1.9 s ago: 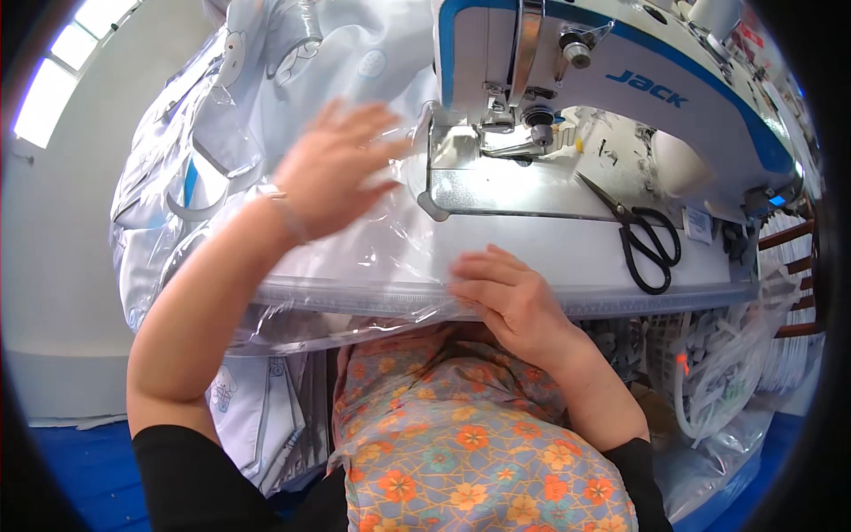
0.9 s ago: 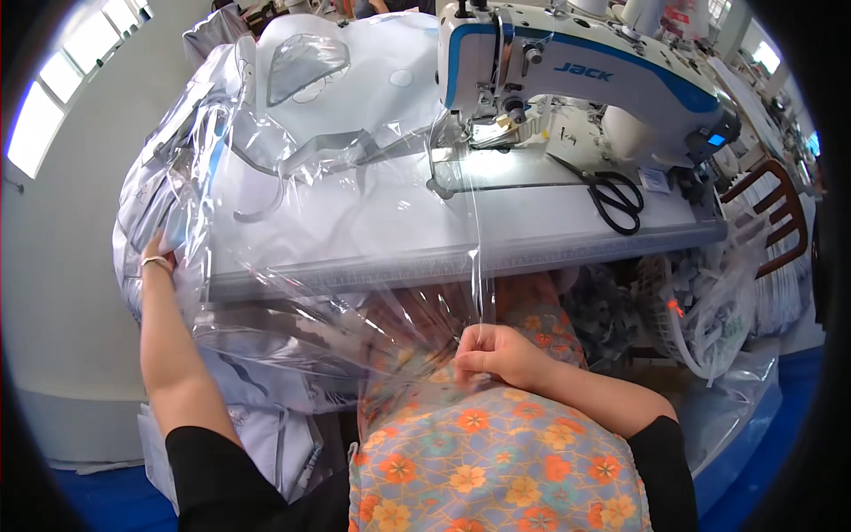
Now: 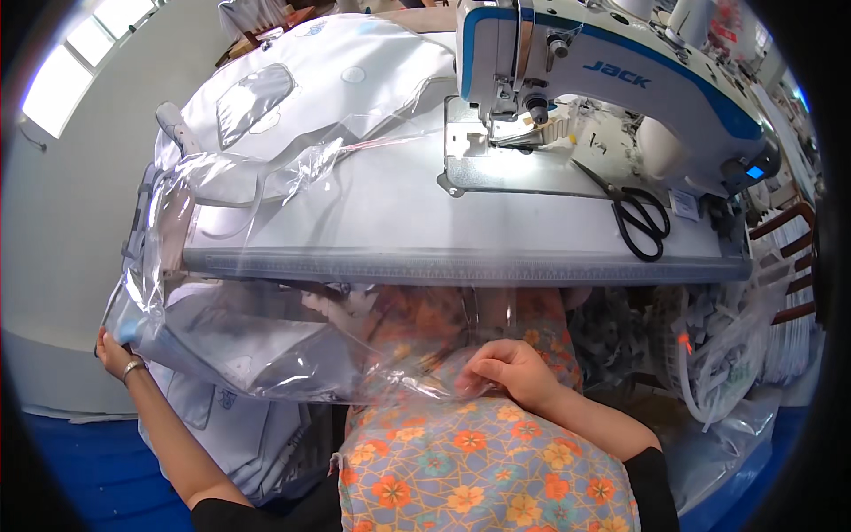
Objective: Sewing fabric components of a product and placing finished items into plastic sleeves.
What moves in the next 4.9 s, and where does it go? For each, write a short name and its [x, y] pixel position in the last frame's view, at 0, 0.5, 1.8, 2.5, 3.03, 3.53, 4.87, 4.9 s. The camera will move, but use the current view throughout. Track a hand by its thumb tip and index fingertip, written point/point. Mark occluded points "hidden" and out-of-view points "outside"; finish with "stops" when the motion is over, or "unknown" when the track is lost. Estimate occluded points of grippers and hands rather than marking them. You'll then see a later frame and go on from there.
printed lilac fabric cover with grey trim and clear plastic: [219, 219] [214, 208] [195, 204] [202, 255] [220, 233] [256, 213] [304, 195] [304, 195]
left hand: [104, 332]/[101, 325] [84, 279]/[83, 275] [86, 240]/[92, 237] [99, 239]/[104, 233] [109, 219]/[113, 216] [459, 264]/[483, 225] [480, 183]/[483, 171] [482, 181]/[484, 168]
right hand: [473, 366]/[462, 370] [455, 348]/[445, 346] [447, 351]/[443, 357] [439, 348]/[432, 329] [459, 352]/[459, 340] [410, 337]/[401, 327] [496, 313]/[494, 275] [493, 314]/[489, 278]

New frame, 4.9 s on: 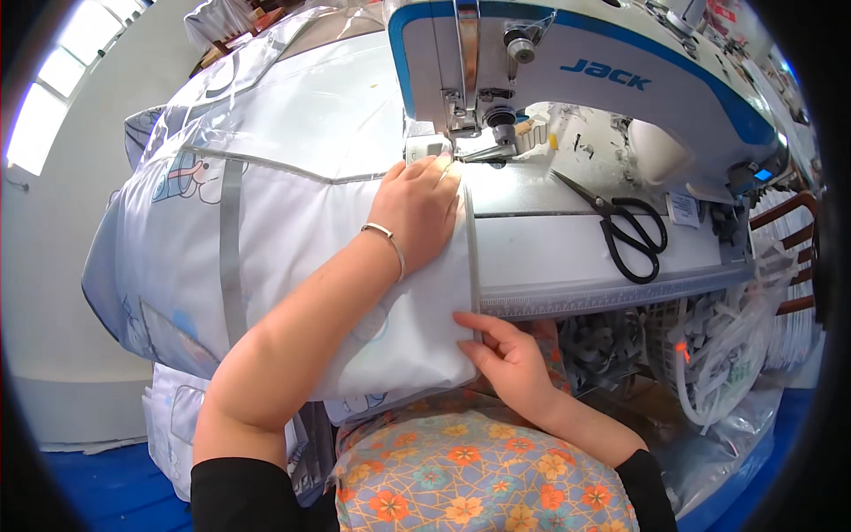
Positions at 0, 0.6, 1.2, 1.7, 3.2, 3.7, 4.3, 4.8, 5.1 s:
printed lilac fabric cover with grey trim and clear plastic: [259, 239] [260, 225] [262, 218] [268, 221] [257, 224] [230, 55] [255, 118] hidden hidden
black scissors: [617, 221] [617, 221] [614, 220] [537, 246] [627, 207] stops
lilac puppy-print fabric panel with pocket: [175, 426] [175, 426] [175, 426] [175, 426] [175, 426] [175, 426] [175, 426] [180, 382] [153, 342]
left hand: [451, 200]/[454, 184] [443, 173]/[444, 161] [445, 193]/[439, 146] [422, 170]/[432, 139] [114, 259]/[111, 264] outside [270, 363]/[249, 351] [200, 386]/[207, 386] [92, 272]/[93, 249]
right hand: [467, 349]/[463, 308] [517, 139]/[517, 121] [630, 231]/[632, 205] [551, 250]/[519, 236] [445, 316]/[406, 301] [290, 220]/[284, 208] [430, 315]/[386, 276] [442, 311]/[404, 269] [331, 379]/[301, 318]

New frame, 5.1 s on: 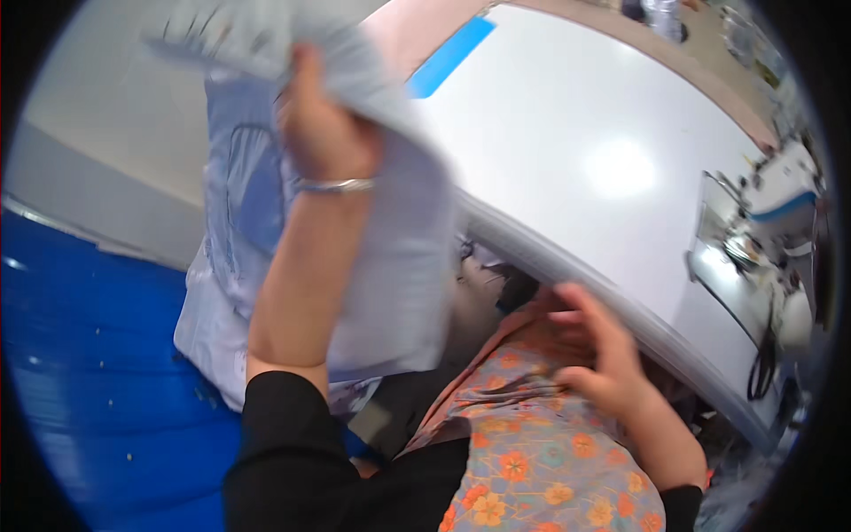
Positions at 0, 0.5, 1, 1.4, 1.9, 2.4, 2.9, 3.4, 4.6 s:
lilac puppy-print fabric panel with pocket: [339, 199] [625, 262] [575, 233] [591, 244] [589, 246] [578, 234] [570, 214] [549, 222] [549, 222]
clear plastic sheet: hidden outside outside outside outside outside outside hidden [609, 304]
left hand: [305, 60]/[324, 36] [654, 151]/[649, 128] [631, 126]/[632, 112] [575, 153]/[588, 135] [579, 167]/[591, 152] stops
right hand: [558, 364]/[569, 291] [641, 475]/[642, 466] outside outside outside outside unknown

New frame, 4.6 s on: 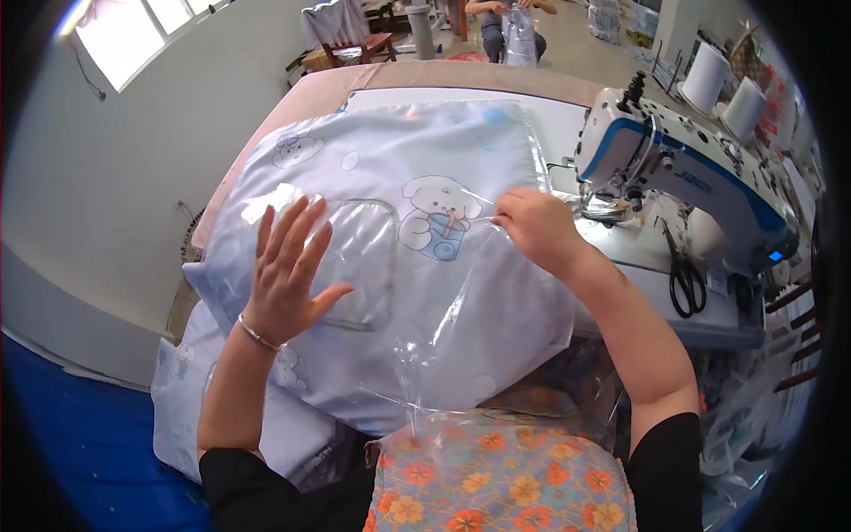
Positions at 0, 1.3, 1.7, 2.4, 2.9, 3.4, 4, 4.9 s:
lilac puppy-print fabric panel with pocket: [392, 259] [392, 242] [400, 232] [408, 277] [403, 290] [405, 292] [408, 291] [425, 301]
clear plastic sheet: [432, 293] [438, 238] [449, 223] [448, 315] [450, 330] [452, 329] [456, 330] [477, 341]
left hand: [342, 284]/[330, 219] [483, 120]/[465, 111] [501, 113]/[489, 106] [553, 205]/[549, 197] [540, 209]/[528, 195] [562, 218]/[564, 207] [560, 235]/[564, 213] [558, 226]/[565, 210]
right hand: [500, 225]/[506, 224] [517, 268]/[517, 279] [523, 265]/[518, 275] [501, 274]/[493, 258] [554, 286]/[552, 271] [543, 302]/[544, 284] [551, 323]/[545, 304] [580, 339]/[590, 313]

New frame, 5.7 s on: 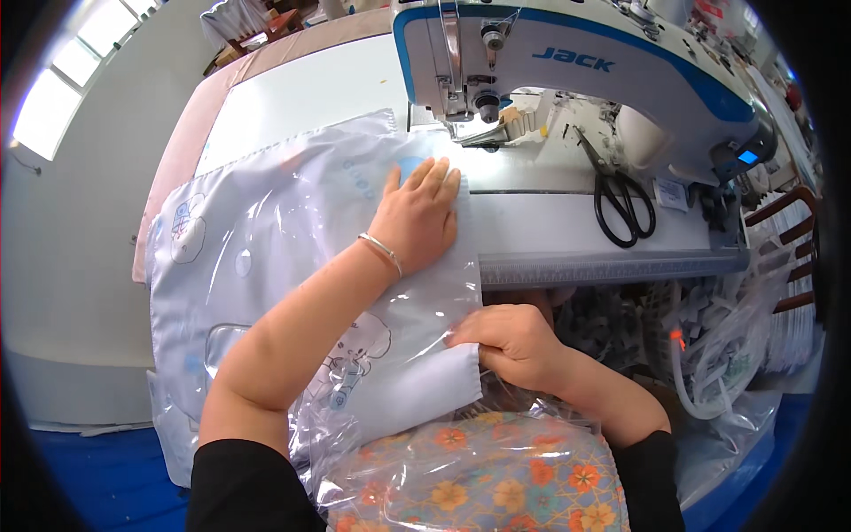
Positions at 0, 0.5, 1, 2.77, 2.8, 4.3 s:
lilac puppy-print fabric panel with pocket: [306, 279] [301, 252] [303, 226] [337, 214] [341, 215] [304, 209]
clear plastic sheet: [346, 313] [333, 278] [328, 250] [349, 237] [352, 239] [328, 222]
left hand: [445, 214]/[448, 172] [450, 222]/[458, 184] [455, 223]/[456, 186] [417, 256]/[433, 211] [420, 264]/[435, 217] [418, 206]/[433, 196]
right hand: [468, 351]/[456, 339] [461, 300]/[448, 291] [476, 286]/[456, 276] [531, 309]/[528, 293] [567, 300]/[565, 290] [430, 256]/[438, 200]

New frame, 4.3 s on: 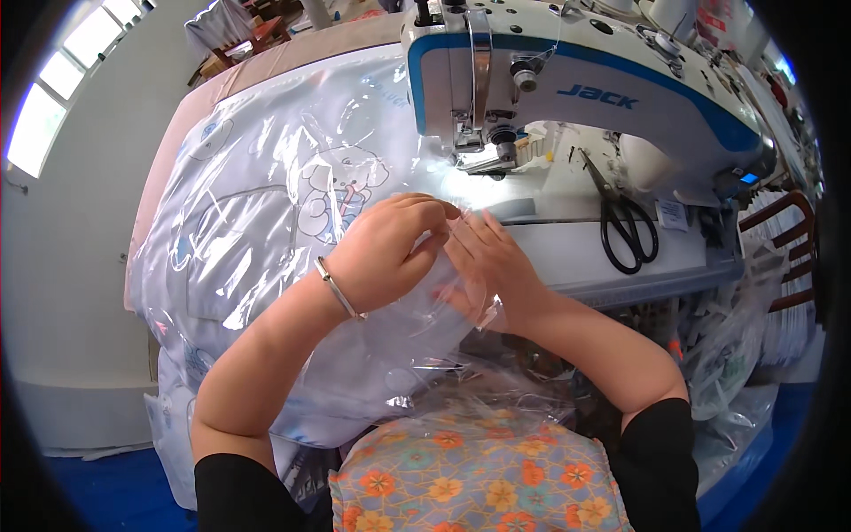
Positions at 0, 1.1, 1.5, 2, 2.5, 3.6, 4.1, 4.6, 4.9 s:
clear plastic sheet: [332, 259] [332, 261] [332, 256] [333, 241] [323, 256] [337, 258] [338, 250] [326, 265] [308, 261]
left hand: [429, 244]/[443, 231] [444, 227]/[453, 200] [446, 230]/[462, 193] [442, 212]/[460, 186] [399, 222]/[423, 191] [451, 354]/[460, 285] [448, 302]/[466, 265] [347, 385]/[373, 348] [411, 403]/[437, 349]
right hand: [438, 287]/[444, 230] [459, 264]/[449, 229] [478, 309]/[460, 292] [474, 247]/[468, 238] [441, 239]/[422, 219] [435, 385]/[428, 376] [435, 369]/[426, 354] [441, 313]/[429, 307] [396, 374]/[381, 346]

